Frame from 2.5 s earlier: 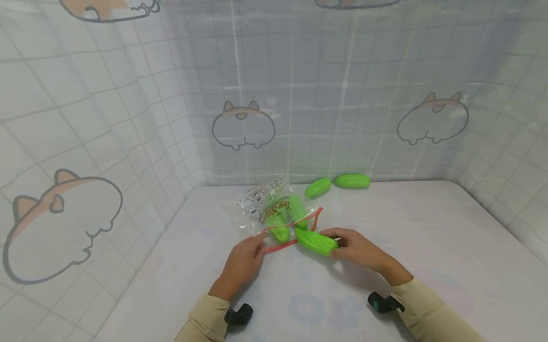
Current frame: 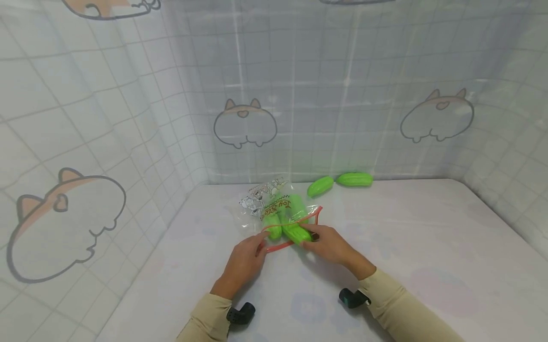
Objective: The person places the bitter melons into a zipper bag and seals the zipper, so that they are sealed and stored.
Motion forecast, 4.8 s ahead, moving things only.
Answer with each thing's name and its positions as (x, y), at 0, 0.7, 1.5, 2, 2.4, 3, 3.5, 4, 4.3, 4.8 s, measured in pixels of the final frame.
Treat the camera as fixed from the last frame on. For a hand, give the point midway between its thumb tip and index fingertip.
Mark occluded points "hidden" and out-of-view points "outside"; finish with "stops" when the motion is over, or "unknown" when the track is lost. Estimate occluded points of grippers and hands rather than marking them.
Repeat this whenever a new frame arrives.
green bitter melon: (296, 233) (293, 229) (293, 230) (291, 228) (289, 224) (288, 220) (287, 218) stops
right hand: (289, 236) (286, 233) (294, 242) (293, 252) (288, 252) (284, 248) (281, 245) (281, 242) (284, 239) (287, 237)

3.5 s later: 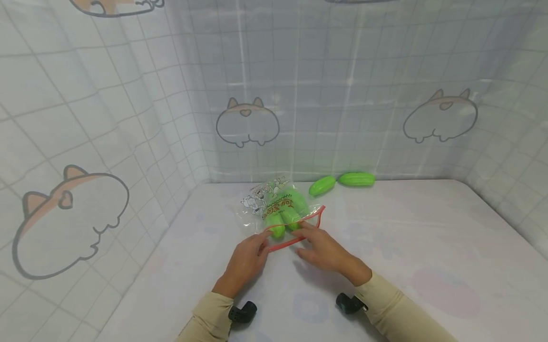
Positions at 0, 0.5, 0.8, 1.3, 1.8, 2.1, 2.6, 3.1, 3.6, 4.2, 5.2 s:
right hand: (283, 244) (283, 240) (286, 238) (289, 236) (305, 232) (317, 224) (324, 214) (323, 203) (322, 198) (320, 192) (309, 185)

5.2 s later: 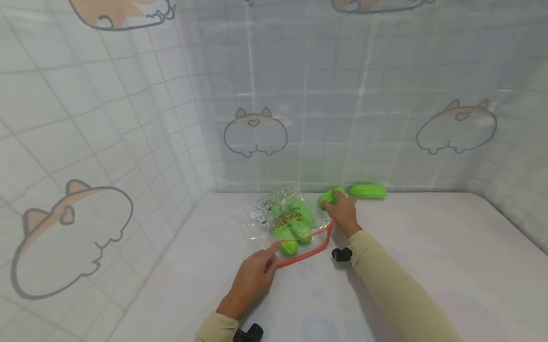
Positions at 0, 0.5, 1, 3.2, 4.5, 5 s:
green bitter melon: (330, 197) (331, 196) (331, 195) hidden (345, 206) (346, 212)

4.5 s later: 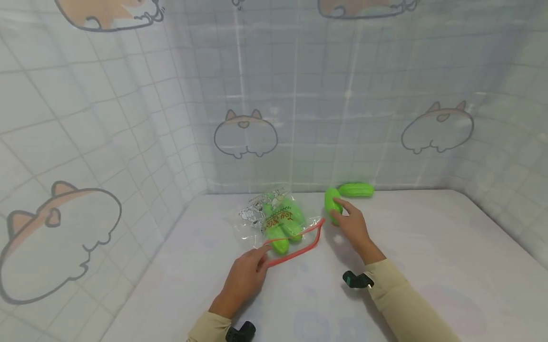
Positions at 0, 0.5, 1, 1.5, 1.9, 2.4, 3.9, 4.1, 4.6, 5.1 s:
green bitter melon: (333, 205) (335, 211) (334, 213) (335, 220) (334, 225) (327, 231) (308, 257) (307, 258) (303, 257) (298, 256)
right hand: (323, 206) (326, 211) (326, 213) (328, 219) (327, 225) (322, 232) (304, 259) (302, 260) (297, 260) (292, 259)

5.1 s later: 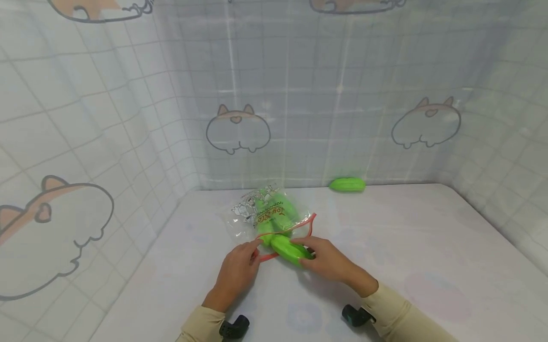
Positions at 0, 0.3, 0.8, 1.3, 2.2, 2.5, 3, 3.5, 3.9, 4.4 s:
green bitter melon: (289, 250) (287, 250) (284, 247) (279, 242) (278, 242) (278, 242) (276, 241) (271, 237) stops
right hand: (284, 253) (281, 251) (277, 248) (271, 247) (271, 247) (279, 253) (275, 266) (269, 263) (266, 259) (269, 264)

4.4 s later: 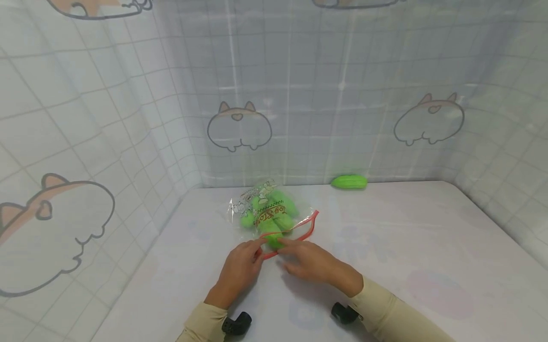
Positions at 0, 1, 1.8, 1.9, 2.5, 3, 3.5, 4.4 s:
right hand: (270, 262) (265, 260) (278, 254) (283, 251) (309, 234) (328, 215) (347, 204) (357, 192)

